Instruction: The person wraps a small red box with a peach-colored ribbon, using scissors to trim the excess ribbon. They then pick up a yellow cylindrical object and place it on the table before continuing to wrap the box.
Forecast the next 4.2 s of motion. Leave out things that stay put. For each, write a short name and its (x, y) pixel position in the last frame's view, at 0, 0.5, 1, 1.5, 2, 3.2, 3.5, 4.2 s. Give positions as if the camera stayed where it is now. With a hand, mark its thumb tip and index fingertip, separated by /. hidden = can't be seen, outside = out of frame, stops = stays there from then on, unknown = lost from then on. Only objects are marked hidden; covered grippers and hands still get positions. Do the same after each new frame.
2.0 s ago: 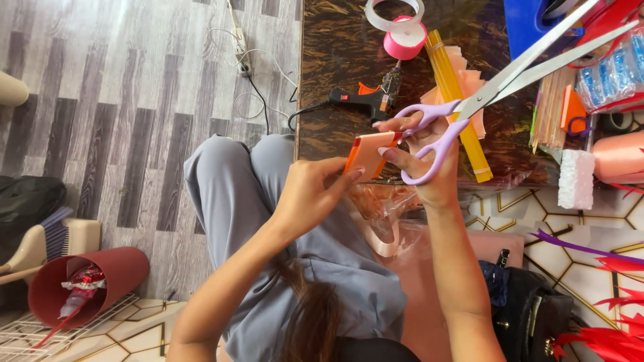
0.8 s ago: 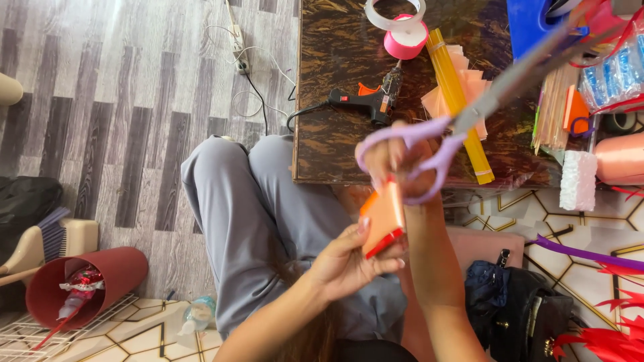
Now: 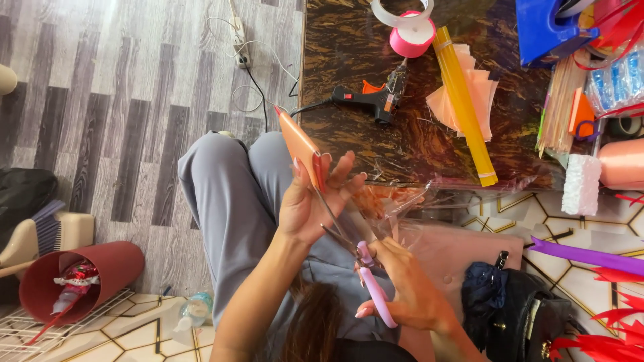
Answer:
purple-handled scissors: (357, 246) (362, 243) (365, 246) (368, 242) (383, 237) (390, 239) (392, 245) (399, 238)
flat red and orange box: (302, 151) (311, 150) (315, 153) (325, 156) (345, 174) (346, 185) (340, 181) (358, 197)
peach satin ribbon bundle: (300, 148) (311, 149) (314, 152) (329, 156) (355, 184) (355, 195) (350, 193) (366, 208)
left hand: (296, 162)/(319, 160) (305, 165)/(333, 162) (306, 165)/(334, 162) (312, 170)/(339, 160) (330, 189)/(346, 194) (328, 199)/(337, 210) (327, 191)/(337, 209) (340, 206)/(348, 220)
right hand: (354, 317)/(360, 261) (356, 314)/(361, 273) (383, 317)/(367, 285) (383, 316)/(358, 275) (425, 292)/(366, 249) (442, 289)/(367, 248) (448, 291)/(371, 265) (455, 282)/(371, 272)

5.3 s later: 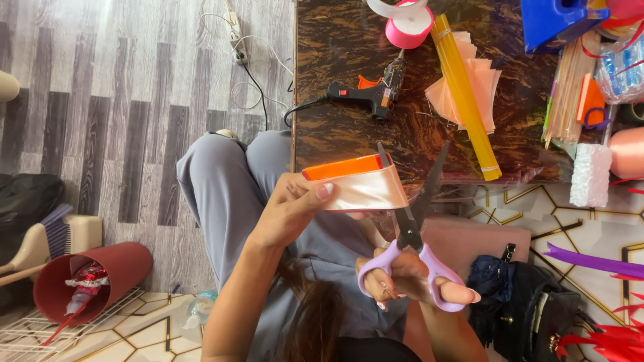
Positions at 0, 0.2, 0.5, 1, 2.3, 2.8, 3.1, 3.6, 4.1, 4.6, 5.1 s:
purple-handled scissors: (410, 230) (406, 231) (402, 232) (395, 233) (392, 230) (396, 227) (394, 225) (508, 159) (385, 150) (425, 170) (481, 154)
flat red and orange box: (350, 178) (345, 178) (345, 179) (337, 180) (340, 185) (344, 188) (352, 187) (363, 192) (369, 250) (371, 259) (382, 145)
peach satin ribbon bundle: (359, 190) (355, 190) (354, 191) (348, 192) (351, 198) (357, 201) (359, 203) (366, 178) (371, 240) (372, 249) (387, 145)
left hand: (326, 190)/(341, 200) (322, 189)/(340, 198) (321, 190)/(337, 201) (319, 191)/(333, 202) (324, 195)/(340, 196) (330, 199)/(342, 201) (336, 197)/(347, 199) (336, 191)/(356, 179) (345, 239)/(382, 233) (344, 255)/(389, 248) (360, 190)/(366, 153)
right hand: (476, 296)/(379, 273) (455, 284)/(390, 291) (431, 285)/(375, 258) (420, 288)/(397, 291) (412, 283)/(385, 275) (417, 280)/(370, 255) (404, 276)/(394, 276) (422, 207)/(441, 183) (389, 235)/(378, 207) (393, 252)/(403, 227) (376, 162)/(410, 166)

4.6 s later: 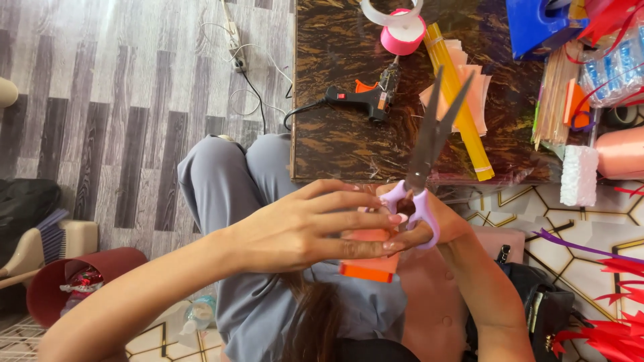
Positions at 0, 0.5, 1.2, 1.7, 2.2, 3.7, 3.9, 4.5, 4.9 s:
purple-handled scissors: (421, 169) (474, 153) (463, 191) (410, 185) (339, 230) (357, 214) (372, 210) (387, 220) (384, 223)
flat red and orange box: (369, 256) (378, 146) (367, 160) (300, 130) (282, 134) (326, 161) (333, 168) (325, 176) (322, 177)
peach satin ribbon bundle: (370, 246) (383, 146) (374, 160) (302, 129) (282, 132) (331, 163) (339, 170) (331, 181) (330, 183)
left hand: (343, 252)/(387, 244) (357, 190)/(363, 154) (347, 183)/(368, 176) (284, 152)/(306, 130) (273, 157)/(289, 135) (308, 175)/(327, 163) (310, 183)/(329, 176) (301, 185)/(317, 197) (298, 187)/(301, 207)
right hand: (391, 250)/(400, 225) (373, 163)/(406, 166) (360, 177)/(390, 182) (371, 250)/(371, 230) (355, 297)/(351, 277) (401, 260)/(349, 259) (421, 254)/(349, 242) (452, 267)/(384, 282) (437, 278)/(383, 284)

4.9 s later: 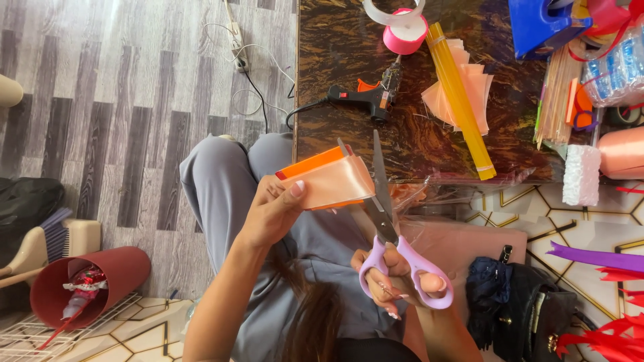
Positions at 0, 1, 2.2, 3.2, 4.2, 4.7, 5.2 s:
purple-handled scissors: (384, 224) (377, 227) (365, 221) (365, 222) (372, 150) (355, 129) (352, 130)
flat red and orange box: (322, 177) (314, 179) (309, 173) (307, 180) (306, 178) (324, 156) (348, 175)
peach satin ribbon bundle: (330, 183) (323, 186) (319, 181) (317, 189) (317, 186) (334, 161) (360, 179)
left hand: (298, 186)/(301, 207) (293, 188)/(284, 210) (292, 184)/(302, 194) (288, 191)/(293, 203) (288, 186)/(291, 208) (309, 170)/(327, 170) (337, 192)/(349, 186)
right hand: (437, 280)/(382, 285) (413, 281)/(386, 281) (392, 276)/(370, 275) (393, 277)/(368, 279) (393, 190)/(401, 179) (385, 153)/(391, 137) (363, 176)/(365, 165)

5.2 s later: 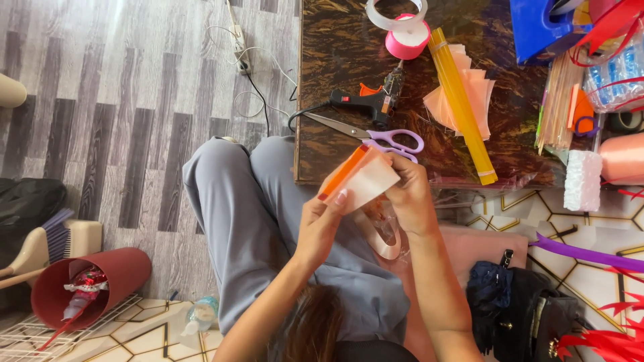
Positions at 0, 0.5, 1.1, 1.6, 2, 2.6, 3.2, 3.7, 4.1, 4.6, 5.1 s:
flat red and orange box: (352, 178) (343, 176) (343, 195) (336, 197) (343, 197) (372, 189) (337, 200) (337, 188) (406, 141) stops
peach satin ribbon bundle: (364, 182) (353, 178) (354, 194) (344, 197) (346, 198) (342, 205) (327, 162) (322, 175) (336, 192) (353, 185) (375, 192)
left hand: (340, 195)/(353, 189) (335, 194)/(343, 185) (325, 185)/(345, 180) (330, 187)/(333, 170) (330, 185)/(329, 170) (337, 194)/(351, 186) (312, 174)/(338, 170) (324, 180)/(341, 172) (337, 182)/(348, 168) (360, 182)/(365, 163) (389, 204)/(393, 194)
right hand: (367, 179)/(369, 169) (383, 171)/(372, 164) (361, 193)/(368, 180) (344, 201)/(354, 187) (355, 202)/(364, 198) (380, 217)/(380, 201) (348, 240)/(349, 208) (351, 215)/(346, 196) (420, 164)/(418, 150) (383, 220)/(405, 169) (362, 229)/(377, 170)

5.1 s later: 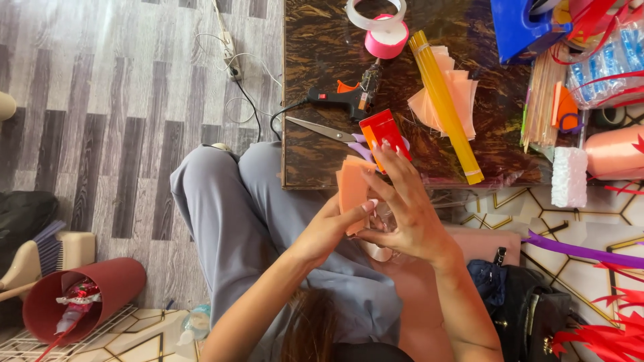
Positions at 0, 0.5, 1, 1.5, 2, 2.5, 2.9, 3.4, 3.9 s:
peach satin ribbon bundle: (355, 191) (375, 198) (409, 172) (439, 99) (470, 88) (472, 98) (469, 102) (469, 102) (463, 91)
bundle of yellow glue sticks: (446, 107) (446, 107) (453, 109) (469, 95) (496, 89) (496, 96) (503, 122) (501, 129) (485, 152)
pile of peach ribbon strips: (448, 96) (448, 96) (448, 96) (448, 96) (448, 96) (443, 81) (447, 83) (445, 76) (447, 76)
left hand: (375, 203)/(379, 193) (384, 198)/(390, 212) (395, 177)/(387, 196) (427, 112)/(418, 128) (463, 95)/(453, 113) (455, 119)/(444, 110) (458, 128)/(430, 89) (453, 133)/(436, 96) (458, 124)/(453, 95)
right hand: (349, 229)/(359, 169) (387, 205)/(387, 179) (438, 158)/(457, 143) (481, 137)/(490, 137) (503, 140)/(505, 141) (502, 145)/(507, 145) (494, 163)/(507, 166) (491, 174)/(504, 177) (480, 195)/(491, 198)

